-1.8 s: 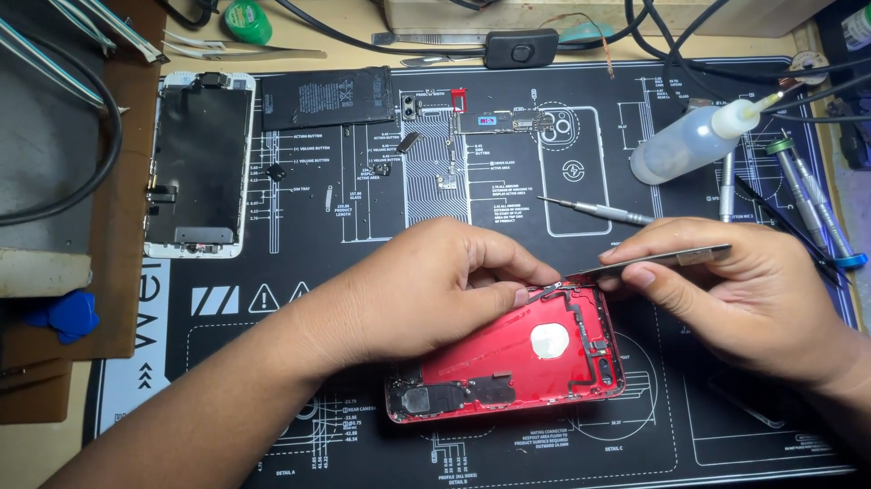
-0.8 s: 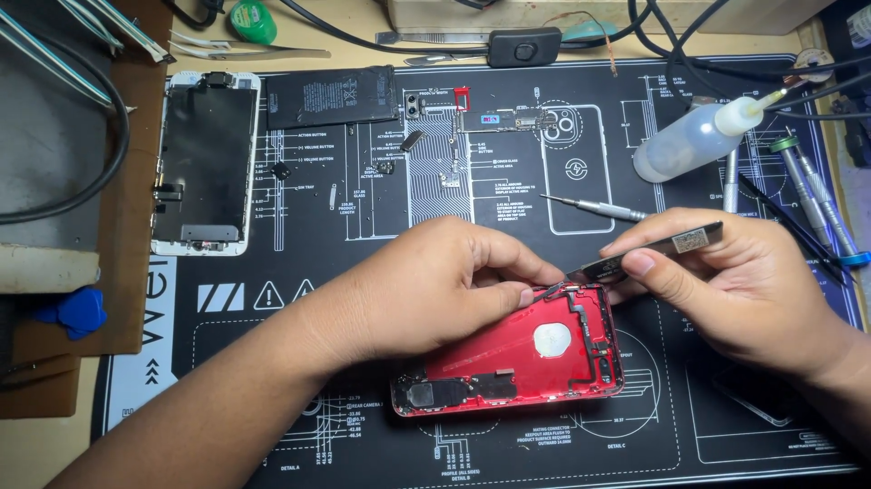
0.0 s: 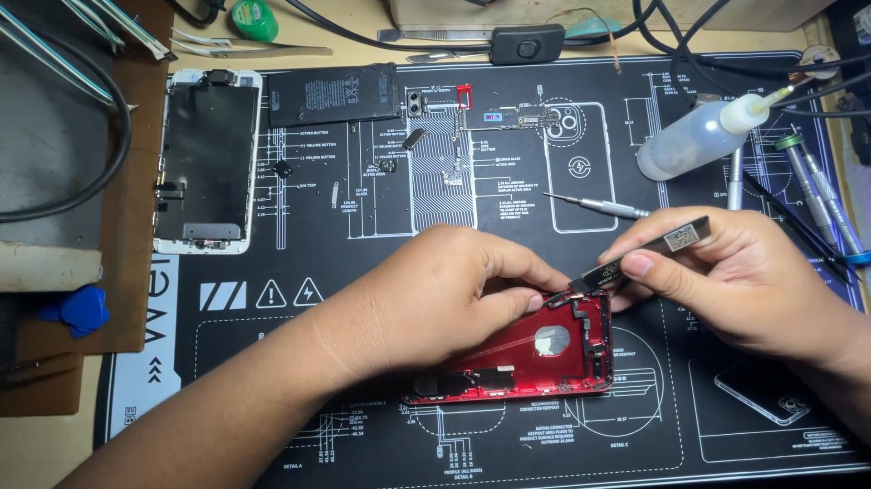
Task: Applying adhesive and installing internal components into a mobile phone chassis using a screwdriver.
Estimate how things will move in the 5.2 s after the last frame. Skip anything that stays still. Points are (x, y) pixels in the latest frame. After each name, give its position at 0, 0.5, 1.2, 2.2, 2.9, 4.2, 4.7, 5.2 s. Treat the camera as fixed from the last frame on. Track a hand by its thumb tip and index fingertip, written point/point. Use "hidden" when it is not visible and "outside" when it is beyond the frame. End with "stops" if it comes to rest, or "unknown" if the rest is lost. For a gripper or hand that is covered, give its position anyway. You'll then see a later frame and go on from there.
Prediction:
red phone chassis: (508, 353) (507, 354) (509, 352) (515, 346) (511, 334) stops
flat black pry tool: (634, 257) (631, 259) (638, 256) (734, 315) (655, 361) (596, 367) stops
left hand: (534, 300)/(573, 295) (541, 310)/(569, 291) (541, 305)/(567, 293) (539, 296)/(570, 284) (528, 280)/(559, 267) stops
right hand: (629, 265)/(604, 263) (628, 269)/(602, 268) (633, 261)/(606, 261) (703, 320)/(666, 294) (625, 383)/(608, 359) (627, 393)/(605, 366) (639, 379)/(604, 349) (645, 371)/(605, 348)

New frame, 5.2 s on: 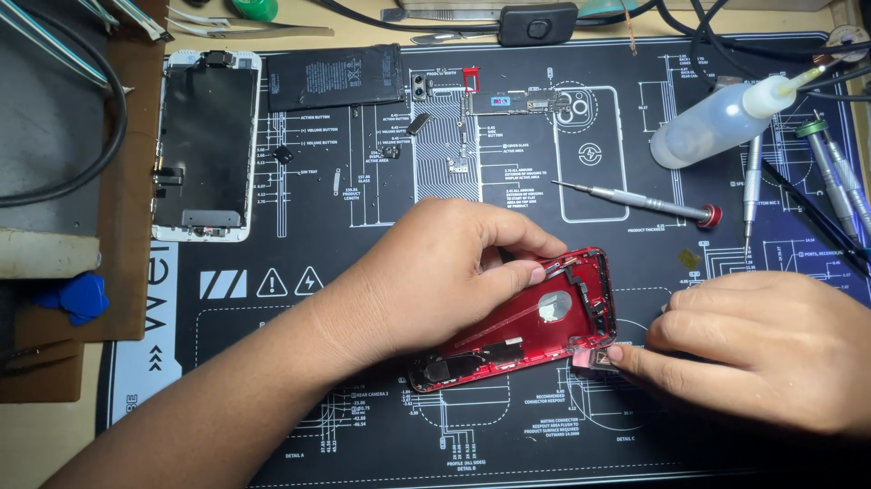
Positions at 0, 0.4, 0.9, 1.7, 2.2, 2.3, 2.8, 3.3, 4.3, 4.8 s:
red phone chassis: (513, 325) (513, 325) (512, 323) (519, 318) (512, 342) (512, 342) (496, 347) (507, 347) (510, 340) (527, 343)
flat black pry tool: (599, 357) (597, 349) (599, 352) (616, 330) (616, 333) (613, 332) (659, 335) (692, 307) hidden hidden
red-capped screwdriver: (638, 201) (638, 201) (638, 201) (638, 201) (638, 201) (638, 201) (638, 201) (638, 201) (633, 256) (691, 326)
left hand: (533, 268)/(565, 258) (534, 268)/(567, 258) (534, 268)/(564, 256) (524, 260)/(561, 250) (540, 298)/(583, 252) (542, 297)/(582, 254) (522, 280)/(571, 261) (515, 282)/(559, 263) (491, 405)/(481, 301) (487, 386)/(550, 290)
right hand: (655, 366)/(614, 341) (648, 366)/(612, 331) (660, 360)/(616, 332) (666, 348)/(629, 322) (661, 357)/(628, 330) (659, 359)/(627, 330) (677, 334)/(670, 324) (703, 310)/(707, 304) (661, 271)/(646, 247) (726, 301)/(680, 300)

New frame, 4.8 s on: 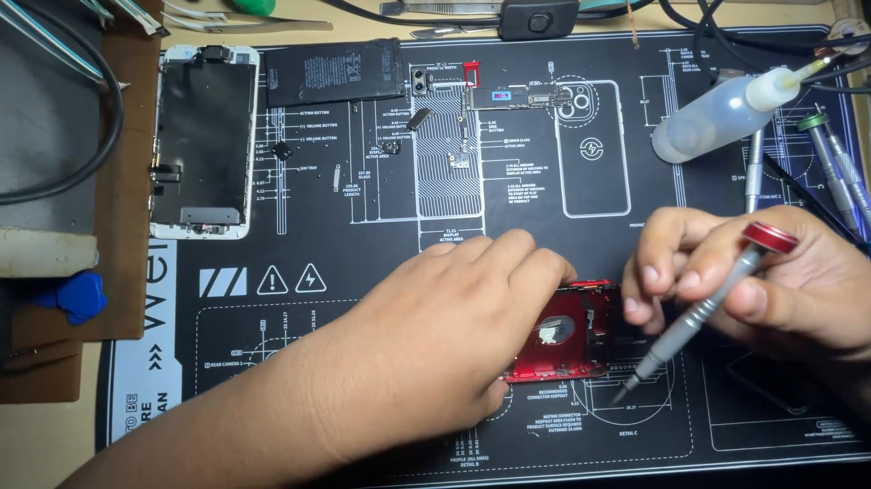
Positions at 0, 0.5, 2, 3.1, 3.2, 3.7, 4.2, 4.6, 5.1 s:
red-capped screwdriver: (700, 315) (625, 273) (588, 282) stops
left hand: (491, 380)/(554, 284) (503, 380)/(560, 283) (504, 390)/(535, 297) (505, 392)/(532, 299) (505, 392)/(529, 304) (504, 393)/(534, 298) (504, 389)/(534, 298) (504, 390)/(528, 306) (508, 386)/(542, 294)
right hand: (732, 292)/(685, 291) (632, 284)/(647, 186) (587, 306)/(594, 213) (583, 305)/(590, 211) stops

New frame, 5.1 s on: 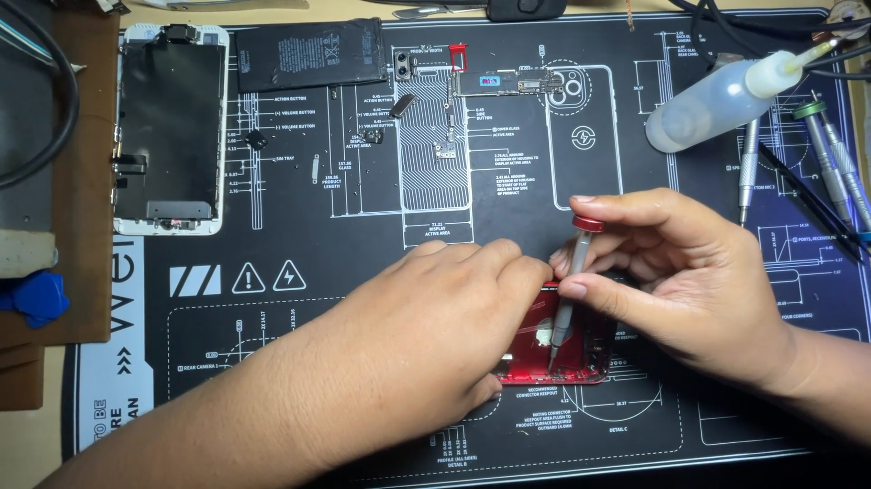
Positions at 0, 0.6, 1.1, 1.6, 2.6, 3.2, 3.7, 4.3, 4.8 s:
red phone chassis: (520, 340) (528, 341) (519, 339) (518, 338) (517, 339) (511, 336) (503, 333) stops
red-capped screwdriver: (572, 285) (582, 290) (574, 291) (571, 290) (568, 286) (599, 242) (605, 220) (621, 212) (612, 219)
left hand: (494, 387)/(528, 293) (497, 375)/(517, 313) (493, 390)/(531, 263) (495, 391)/(534, 241) (492, 394)/(518, 275) (490, 405)/(487, 300) (502, 285)/(484, 261) (445, 188)/(432, 185) (390, 162)/(387, 165)
right hand: (572, 300)/(574, 207) (584, 299)/(593, 221) (585, 294)/(581, 214) (574, 291)/(571, 209) (571, 305)/(563, 206) (606, 252)/(631, 151) (619, 229)/(653, 194) (631, 221)/(671, 188) (624, 231)/(658, 198)

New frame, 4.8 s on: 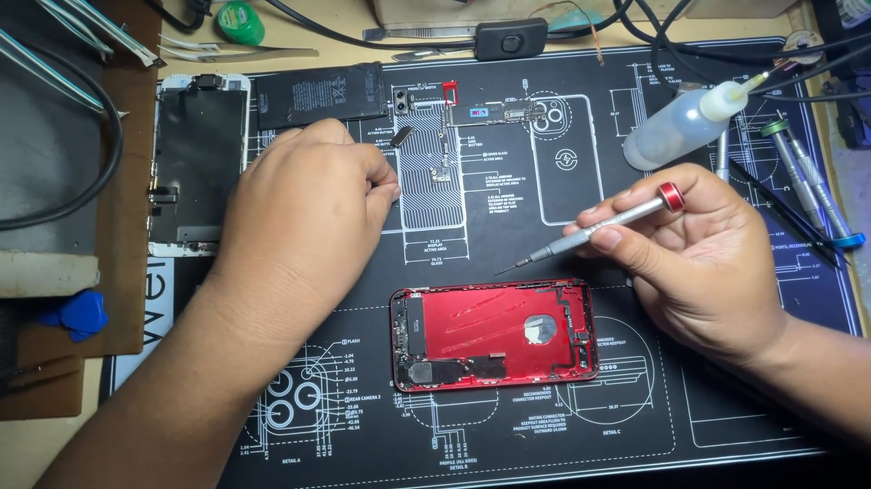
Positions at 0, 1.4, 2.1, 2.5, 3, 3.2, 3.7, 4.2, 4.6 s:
red phone chassis: (494, 336) (516, 334) (516, 337) (518, 336) (544, 339) (536, 348) (524, 343) stops
red-capped screwdriver: (591, 231) (660, 273) (631, 356) (634, 368) (689, 304) (706, 278) (655, 238) stops
left hand: (391, 186)/(389, 188) (539, 365)/(507, 319) (545, 381)/(510, 320) (543, 354)/(511, 319) (544, 339)/(523, 311) (543, 296)/(529, 298) (517, 290)/(519, 299) (507, 294)/(494, 318) (480, 311)/(488, 324)
right hand: (602, 242)/(629, 211) (671, 282)/(748, 176) (611, 370)/(661, 337) (607, 379)/(665, 363) (672, 314)/(736, 276) (691, 286)/(793, 236) (637, 241)/(705, 179) (634, 247)/(714, 187) (627, 250)/(703, 187)

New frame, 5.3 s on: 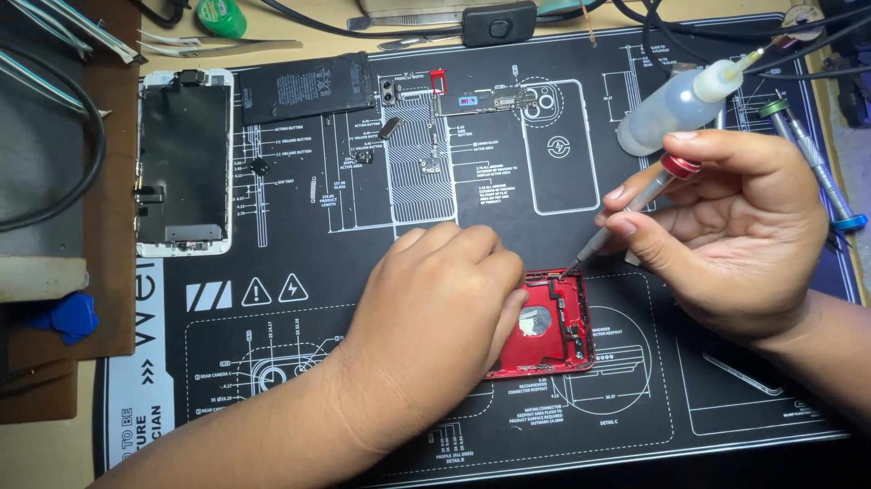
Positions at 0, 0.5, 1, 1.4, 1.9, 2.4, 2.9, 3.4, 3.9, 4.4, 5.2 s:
red phone chassis: (520, 331) (522, 336) (523, 336) (521, 335) (498, 334) (498, 334) (498, 334) (498, 334) (509, 330) (528, 301) (576, 267)
red-capped screwdriver: (626, 213) (622, 208) (620, 214) (647, 199) (656, 193) (657, 194) (648, 193) (643, 195) (719, 184) (734, 228) (714, 209)
black flex cable: (561, 307) (561, 307) (557, 310) (553, 304) (555, 286) (535, 235) (495, 199) (484, 179) (487, 157) stops
left hand: (520, 291)/(496, 295) (523, 290)/(503, 288) (525, 290)/(513, 293) (528, 287)/(514, 282) (526, 264)/(512, 269) (501, 222)/(489, 225) (467, 164)/(455, 170) (463, 163)/(456, 136) (513, 281)/(492, 277) (502, 241)/(500, 238) (510, 237)/(534, 203)
right hand: (614, 220)/(676, 147) (614, 213)/(669, 135) (612, 225)/(659, 146) (639, 205)/(702, 130) (650, 189)/(732, 118) (650, 187)/(731, 116) (640, 190)/(715, 117) (638, 190)/(710, 120) (714, 201)/(720, 120) (652, 219)/(636, 201) (636, 203)/(655, 255)

